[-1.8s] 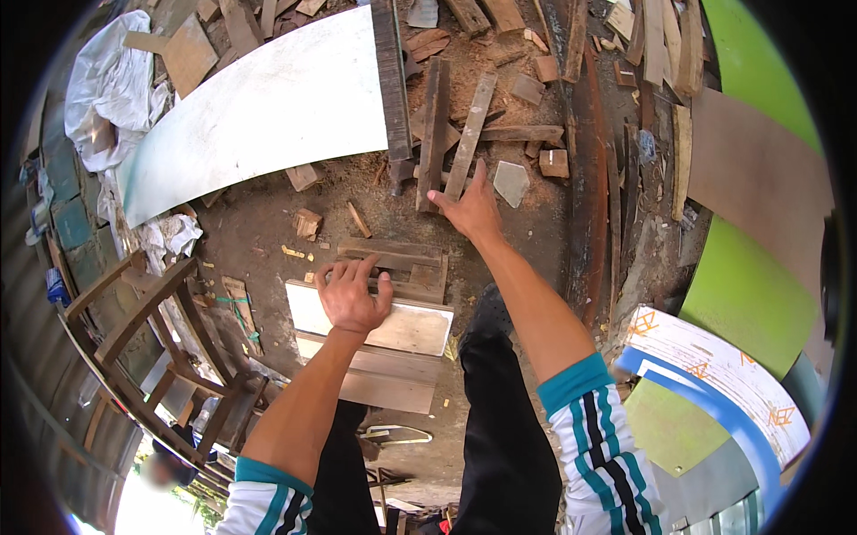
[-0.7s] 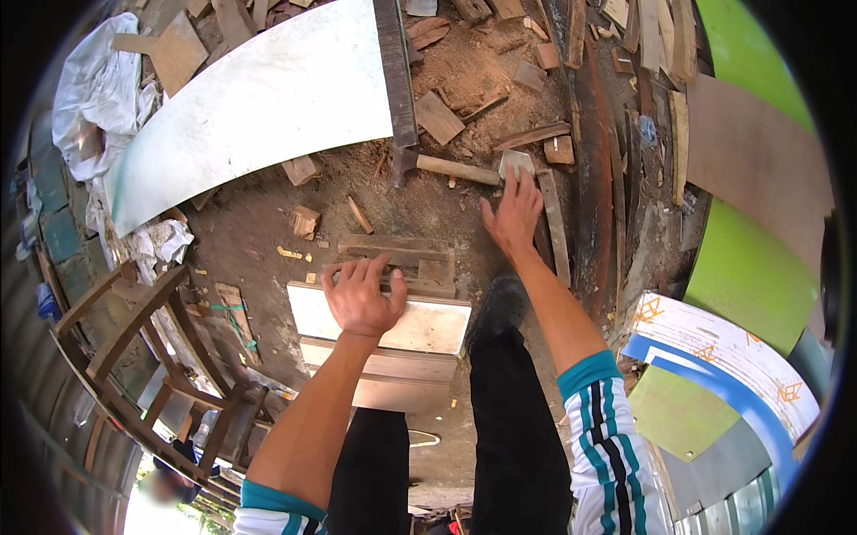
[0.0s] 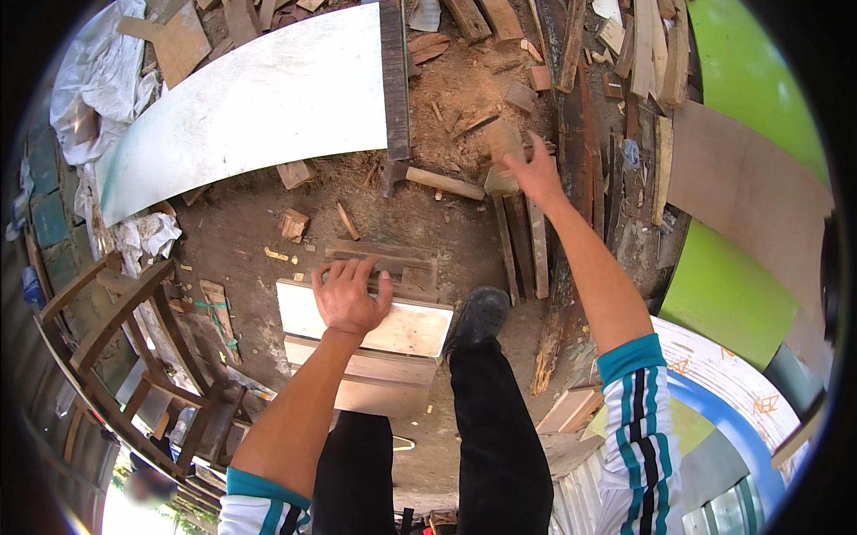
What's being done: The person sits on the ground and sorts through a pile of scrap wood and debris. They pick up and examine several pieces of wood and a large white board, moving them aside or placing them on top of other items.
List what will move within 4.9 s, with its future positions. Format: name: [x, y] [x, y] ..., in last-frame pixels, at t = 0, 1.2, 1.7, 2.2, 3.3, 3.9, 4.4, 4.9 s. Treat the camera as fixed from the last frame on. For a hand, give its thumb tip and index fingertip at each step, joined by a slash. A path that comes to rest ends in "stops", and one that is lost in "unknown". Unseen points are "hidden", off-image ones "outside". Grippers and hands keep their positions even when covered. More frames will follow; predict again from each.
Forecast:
small slatted wooden stool: [364, 341] [366, 333] [367, 336] [364, 346] [364, 293] [365, 270] stops
short brown wooden stick: hidden [504, 175] [501, 182] [680, 95] [668, 64] stops
wide rectangular wood block: [503, 142] [615, 109] stops
left hand: [380, 274]/[373, 260] [377, 280]/[373, 266] [376, 278]/[371, 265] [380, 266]/[375, 259] [280, 243]/[279, 254] [284, 215]/[272, 236] [291, 222]/[275, 233] [293, 231]/[273, 235]
right hand: [502, 155]/[531, 132] [540, 174]/[535, 162] [533, 186]/[526, 173] [618, 160]/[643, 164] [426, 259]/[441, 262] [429, 227]/[450, 239] [436, 232]/[460, 245] [434, 238]/[456, 250]

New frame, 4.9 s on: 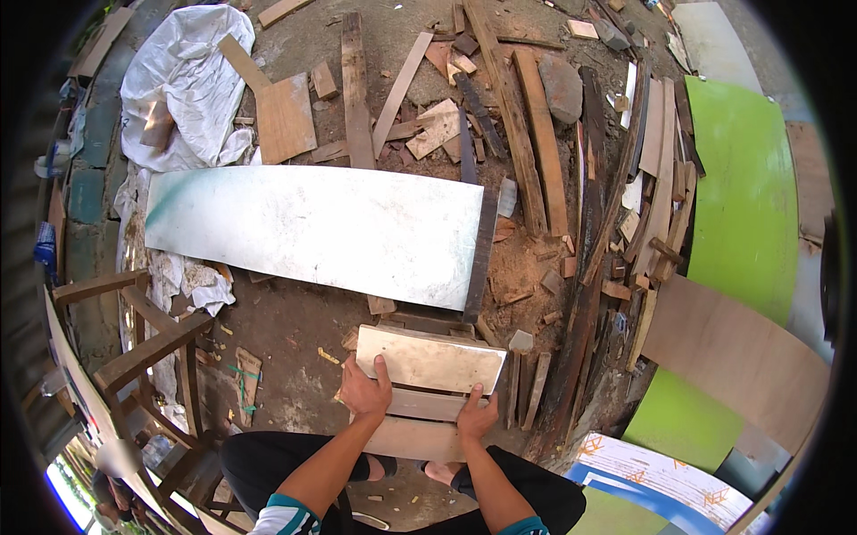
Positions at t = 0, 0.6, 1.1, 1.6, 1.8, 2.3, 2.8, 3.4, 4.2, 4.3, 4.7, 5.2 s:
small slatted wooden stool: [426, 399] [423, 371] [411, 370] [413, 381] [411, 383] [412, 384] [413, 384] [415, 385] [415, 384] [416, 384] [419, 381] [422, 375]
long white board: [315, 225] [315, 225] [315, 225] [315, 225] [315, 225] [315, 225] [315, 225] [322, 218] [324, 225] [325, 227] [331, 241] [323, 259]
dark flat wooden plank: [481, 253] [481, 253] [478, 251] [476, 243] [477, 245] [479, 247] [478, 242] [486, 240] [490, 227] [490, 228] [507, 226] [541, 265]
left hand: [379, 361]/[355, 355] [385, 351]/[351, 339] [456, 346]/[439, 317] [456, 350]/[440, 324] stops
right hand: [478, 385]/[486, 391] [482, 374]/[487, 372] [477, 277]/[489, 266] [459, 264]/[479, 239] [460, 267]/[482, 238] [460, 270]/[488, 240] [461, 268]/[491, 242] [481, 250]/[481, 240] [473, 261]/[497, 235] [473, 259]/[499, 235] [491, 260]/[515, 240] [523, 289]/[544, 276]

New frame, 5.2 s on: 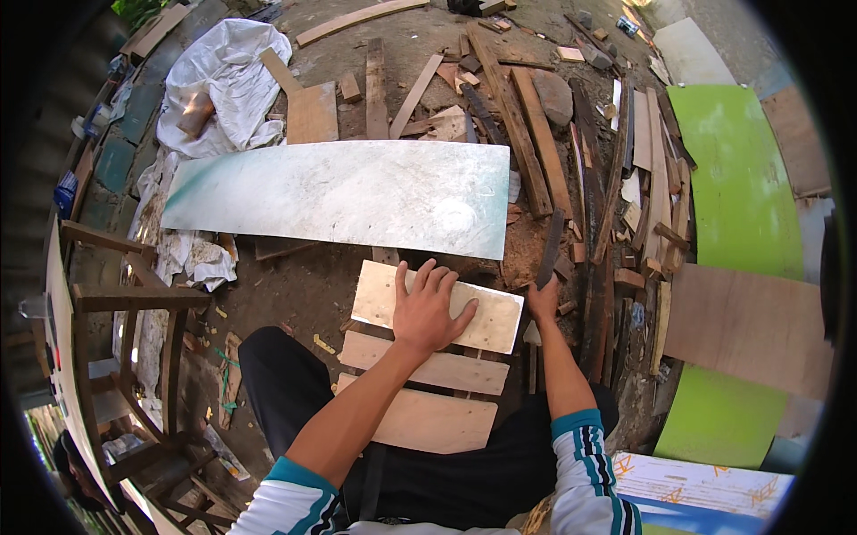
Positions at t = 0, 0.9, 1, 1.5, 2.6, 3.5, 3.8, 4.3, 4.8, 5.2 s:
small slatted wooden stool: [426, 361] [437, 350] [437, 350] [437, 350] [422, 376] [419, 330] [411, 386] stops
long white board: [335, 193] [313, 206] [313, 205] [334, 257] [334, 258] [338, 208] [345, 202] [331, 241] [335, 271] [343, 269]
left hand: [474, 302]/[453, 274] [374, 281]/[347, 274] [346, 280]/[323, 279] [298, 274]/[303, 270] [388, 370]/[355, 345] [380, 299]/[346, 283] [317, 242]/[331, 248] [309, 295]/[317, 300] [309, 331]/[310, 330] [362, 328]/[307, 306]
right hand: [533, 279]/[553, 267] [493, 211]/[488, 197] [499, 218]/[493, 203] [536, 315]/[534, 302] [508, 319]/[510, 317] [507, 269]/[521, 272] [507, 264]/[530, 265] [492, 300]/[512, 294] [485, 346]/[499, 340] [488, 337]/[490, 333]

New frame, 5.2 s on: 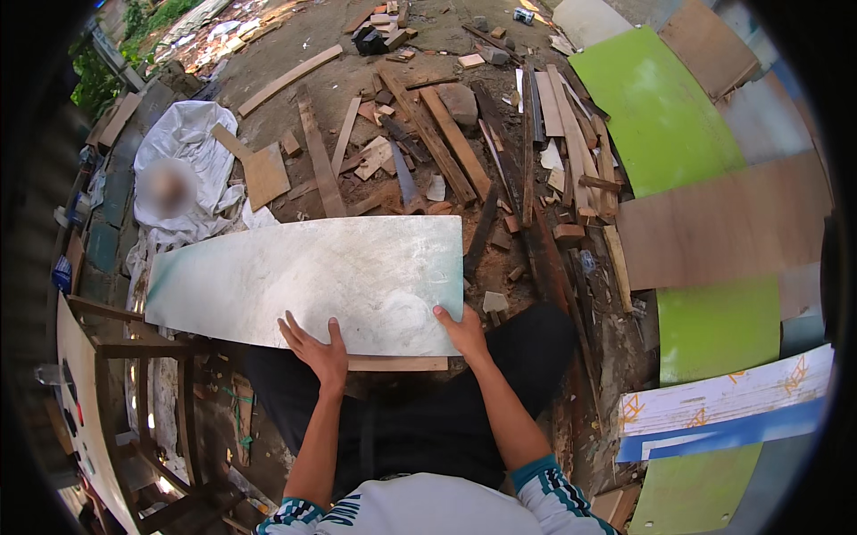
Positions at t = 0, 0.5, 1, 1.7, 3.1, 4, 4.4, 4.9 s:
long white board: [311, 284] [308, 287] [307, 288] [305, 286] [300, 287] [300, 274] [362, 266] [370, 276]
left hand: [332, 322]/[286, 313] [394, 270]/[390, 234] [397, 256]/[390, 220] [384, 260]/[371, 221] [280, 299]/[242, 302] [264, 307]/[277, 306] [327, 309]/[332, 312] [373, 337]/[371, 350]
right hand: [437, 306]/[443, 307] [443, 302]/[456, 302] [444, 302]/[457, 301] [450, 300]/[466, 296] [445, 296]/[454, 299] [468, 250]/[482, 241] [564, 247]/[572, 251] [568, 280]/[578, 291]

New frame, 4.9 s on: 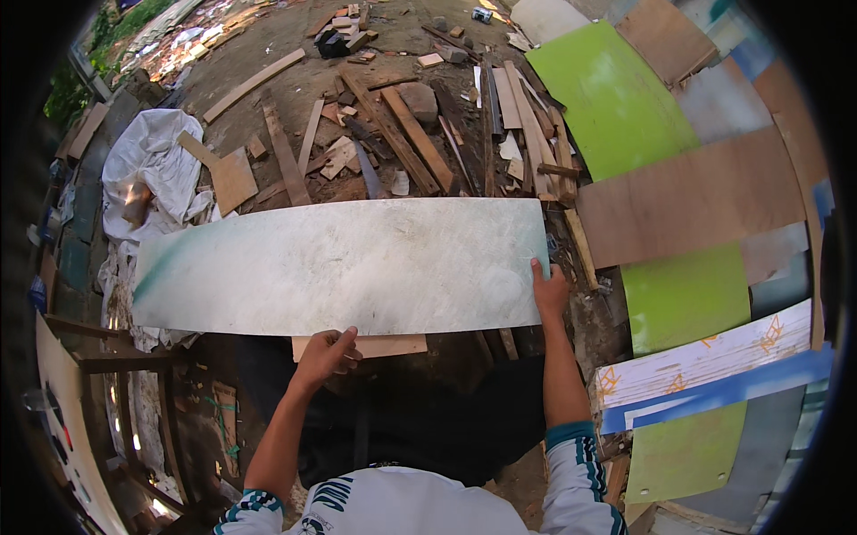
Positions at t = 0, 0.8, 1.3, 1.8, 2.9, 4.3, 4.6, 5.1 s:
long white board: [345, 266] [361, 270] [351, 269] [338, 273] [336, 277] [327, 281] [335, 279] [356, 276]
dark brown wooden stick: hidden hidden hidden hidden [495, 351] [413, 261] [435, 254] hidden
left hand: [354, 323]/[351, 339] [410, 278]/[390, 244] [410, 275]/[390, 241] [384, 276]/[363, 243] [402, 281]/[389, 250] [400, 283]/[400, 259] stops
right hand: [535, 258]/[545, 268] [488, 262]/[511, 242] [517, 247]/[537, 244] [496, 233]/[510, 228] [475, 357]/[485, 337] [408, 285]/[425, 262] [432, 274]/[448, 255] [502, 330]/[513, 326]

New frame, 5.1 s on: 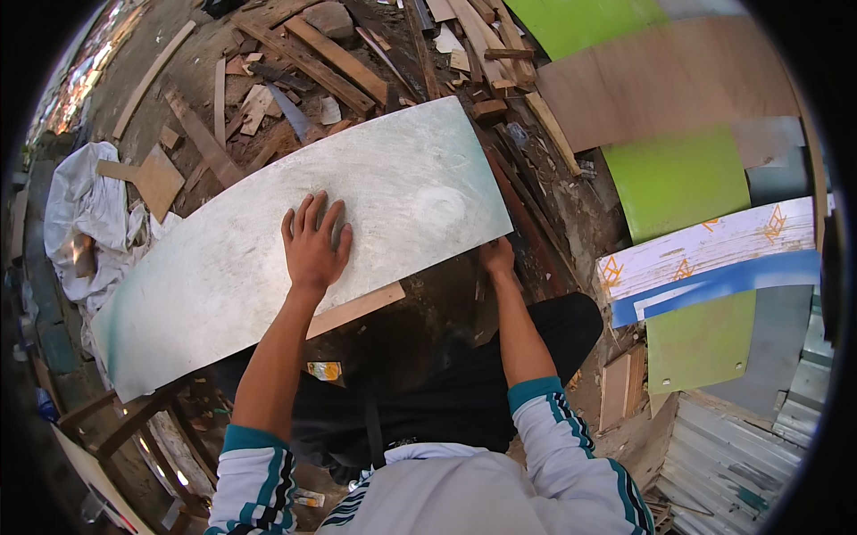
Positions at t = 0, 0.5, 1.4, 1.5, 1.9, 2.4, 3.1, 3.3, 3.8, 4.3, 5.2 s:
long white board: [297, 238] [302, 231] [263, 256] [270, 249] [271, 249] [278, 247] [278, 248] [277, 246] [276, 247] [269, 246] [269, 254]
light brown wooden stick: [490, 250] [488, 244] [472, 153] [405, 188] [353, 207] [357, 214] stops
left hand: [345, 228]/[340, 204] [337, 229]/[330, 205] [343, 226]/[330, 193] [342, 225]/[327, 193] [339, 225]/[328, 196] [351, 222]/[332, 199] [363, 227]/[327, 201] stops
right hand: [482, 240]/[493, 232] [477, 255]/[488, 239] [459, 155]/[478, 137] [395, 192]/[416, 160] [349, 223]/[370, 191] [422, 254]/[430, 251] [393, 270]/[413, 280] [377, 269]/[397, 245] [367, 278]/[379, 232] [474, 193]/[498, 176] [463, 201]/[471, 190]

